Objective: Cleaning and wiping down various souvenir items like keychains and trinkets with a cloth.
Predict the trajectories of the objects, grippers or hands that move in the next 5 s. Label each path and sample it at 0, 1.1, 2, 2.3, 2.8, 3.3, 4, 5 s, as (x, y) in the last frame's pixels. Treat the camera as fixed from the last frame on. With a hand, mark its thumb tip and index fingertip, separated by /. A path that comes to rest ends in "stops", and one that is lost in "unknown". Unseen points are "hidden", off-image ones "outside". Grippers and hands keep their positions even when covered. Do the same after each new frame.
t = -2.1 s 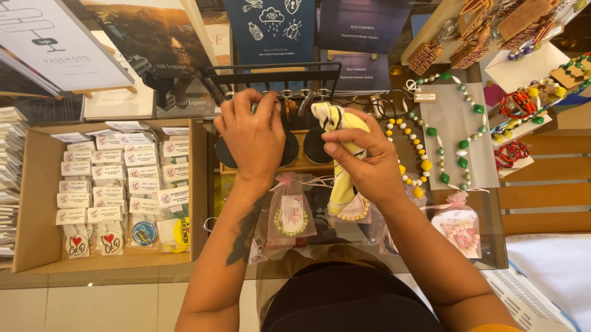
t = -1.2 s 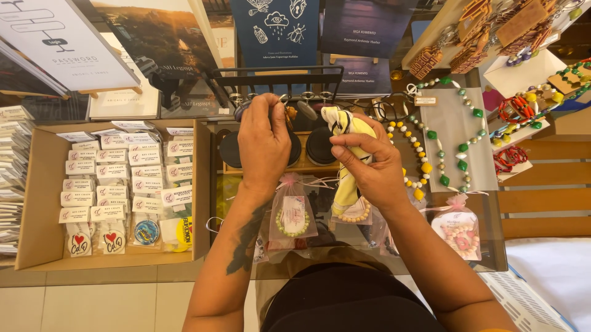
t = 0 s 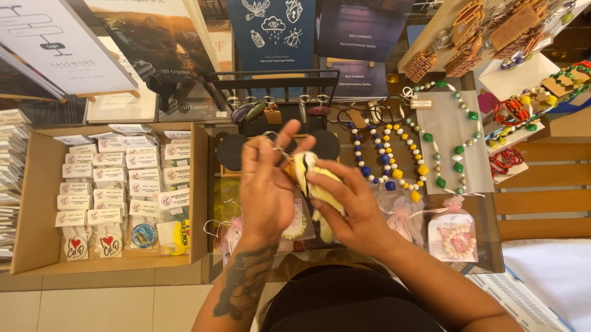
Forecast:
yellow cloth with black stripes: (320, 189) (311, 193) (347, 198) (347, 193) (365, 184) (352, 192) (347, 188) (343, 193)
carved wooden keychain: (290, 169) hidden (316, 179) (317, 175) (318, 188) (318, 177) (291, 116) (289, 120)
left hand: (265, 144)/(272, 142) (278, 149)/(289, 148) (306, 170)/(311, 163) (308, 171)/(316, 155) (317, 202)/(322, 173) (317, 181)/(315, 162) (283, 107)/(285, 97) (283, 106)/(282, 102)
right hand: (316, 201)/(312, 176) (318, 208)/(306, 189) (327, 179)/(324, 167) (332, 170)/(328, 162) (353, 152)/(348, 149) (331, 169)/(325, 167) (332, 159)/(326, 153) (327, 169)/(321, 166)

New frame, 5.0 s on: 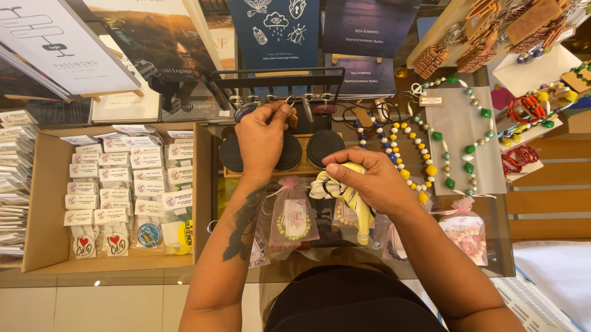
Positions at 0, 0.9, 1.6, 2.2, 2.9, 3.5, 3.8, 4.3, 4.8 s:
yellow cloth with black stripes: (346, 194) (344, 197) (345, 192) (324, 155) (316, 185) (349, 170) (335, 182) (340, 180) (334, 191)
carved wooden keychain: (292, 119) (290, 106) stops
carved wooden keychain: hidden hidden (279, 110) (302, 143) (301, 162) (319, 186) (316, 183) (312, 178) (294, 166)
left hand: (286, 105)/(285, 100) (274, 104)/(266, 87) (266, 98)/(262, 95) (290, 132)/(294, 130) (281, 144)/(287, 142) (314, 163)/(320, 160) (313, 165)/(313, 158) (305, 165)/(312, 151) (277, 147)/(287, 138)
right hand: (330, 169)/(325, 165) (329, 171)/(324, 167) (330, 166)/(326, 166) (316, 156)/(320, 125) (321, 197)/(305, 174) (347, 168)/(344, 135) (321, 175)/(323, 150) (329, 183)/(322, 155) (321, 185)/(314, 160)

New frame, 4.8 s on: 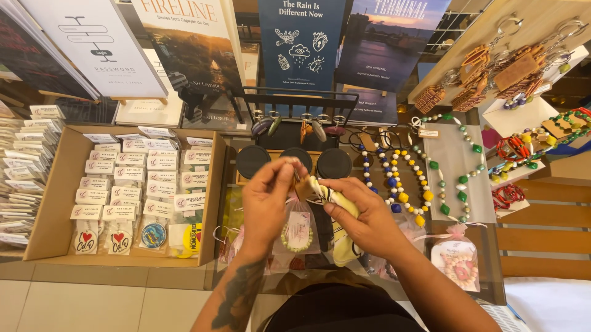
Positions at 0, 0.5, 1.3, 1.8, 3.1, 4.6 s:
yellow cloth with black stripes: (339, 214) (334, 226) (334, 225) (334, 224) (324, 180) (279, 199)
carved wooden keychain: (303, 187) (294, 135) (298, 135) (294, 130) stops
round green keychain: (274, 126) hidden hidden hidden (281, 143) (262, 211)
left hand: (289, 168)/(298, 162) (280, 115)/(285, 107) (288, 121)/(286, 117) (285, 123)/(284, 122) (260, 129)/(263, 128) (261, 177)/(276, 169)
right hand: (327, 207)/(322, 183) (319, 219)/(313, 198) (317, 221)/(312, 199) (318, 221)/(313, 198) (321, 171)/(320, 142) (278, 211)/(274, 178)

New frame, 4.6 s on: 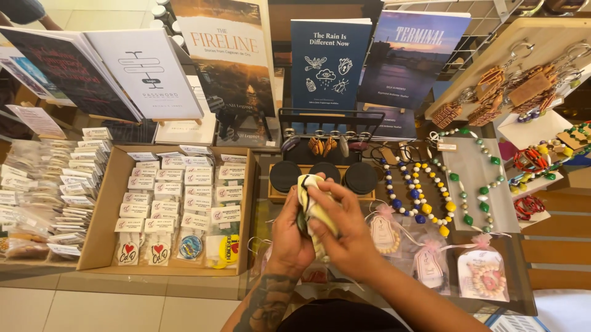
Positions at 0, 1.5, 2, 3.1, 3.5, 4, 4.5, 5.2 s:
yellow cloth with black stripes: (316, 210) (296, 245) (326, 238) (334, 237) stops
round green keychain: (301, 221) (273, 221) (307, 151) (312, 144) (313, 139) (308, 144) stops
left hand: (294, 190)/(308, 182) (266, 191)/(275, 197) (298, 156)/(299, 147) (308, 131)/(310, 123) (306, 131)/(312, 124) (288, 138)/(288, 133) (293, 136)/(291, 135) (288, 140)/(288, 143)
right hand: (315, 222)/(311, 191) (297, 257)/(280, 242) (311, 226)/(308, 215) (318, 224)/(314, 214) (321, 220)/(317, 211) (324, 215)/(320, 206) stops

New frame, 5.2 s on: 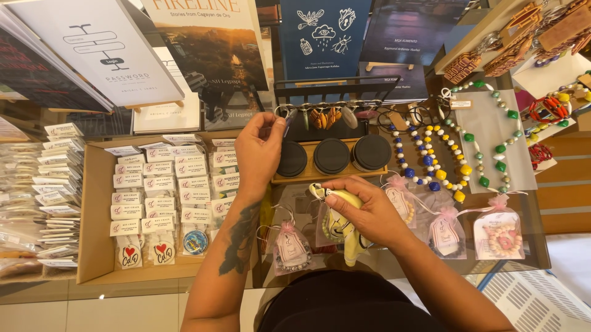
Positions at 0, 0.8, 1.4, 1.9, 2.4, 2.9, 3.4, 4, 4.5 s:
yellow cloth with black stripes: (343, 217) (330, 181) (344, 190) (309, 214) (330, 229) (359, 210) (359, 207) (357, 206) (353, 207)
round purple keychain: (285, 127) (303, 179) (298, 204) (292, 225) (307, 193) (334, 163) stops
left hand: (281, 119)/(281, 122) (271, 171)/(275, 169) (272, 184)/(278, 184) (282, 190)/(291, 190) (288, 168)/(293, 168) (303, 152)/(302, 150) (321, 156)/(317, 152) (279, 115)/(272, 105) (281, 110)/(277, 106)
right hand: (329, 200)/(322, 188) (328, 199)/(320, 173) (343, 179)/(339, 154) (314, 228)/(294, 208) (306, 226)/(307, 197) (342, 180)/(344, 186) (348, 172)/(345, 181) (350, 178)/(346, 182) (344, 182)/(339, 183)

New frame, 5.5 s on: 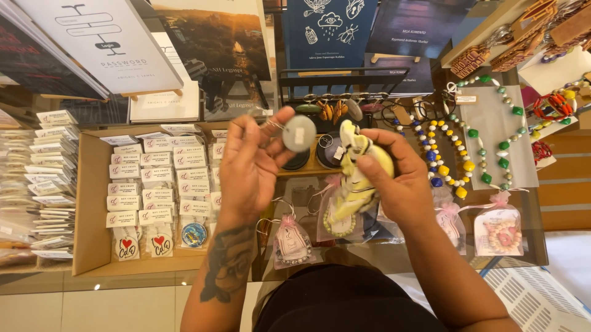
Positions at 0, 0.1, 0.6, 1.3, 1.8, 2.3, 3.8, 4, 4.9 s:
yellow cloth with black stripes: (358, 172) (340, 163) (351, 200) (323, 234) (293, 237) (319, 205) (339, 224) stops
round grey and blue keychain: (298, 134) (314, 153) (310, 193) (291, 212) (278, 219) (296, 231) (297, 121) (295, 123) (292, 119)
left hand: (247, 123)/(254, 125) (269, 139)/(274, 144) (266, 168)/(272, 169) (270, 187)/(275, 188) (272, 190)/(284, 183) (295, 197)/(311, 189) (286, 116)/(289, 104) (285, 116)/(285, 105) (280, 112)/(279, 104)
right hand: (362, 159)/(358, 139) (338, 168)/(344, 141) (344, 183)/(337, 163) (315, 231)/(313, 209) (301, 251)/(287, 228) (327, 221)/(302, 201) (326, 220)/(316, 203) stops

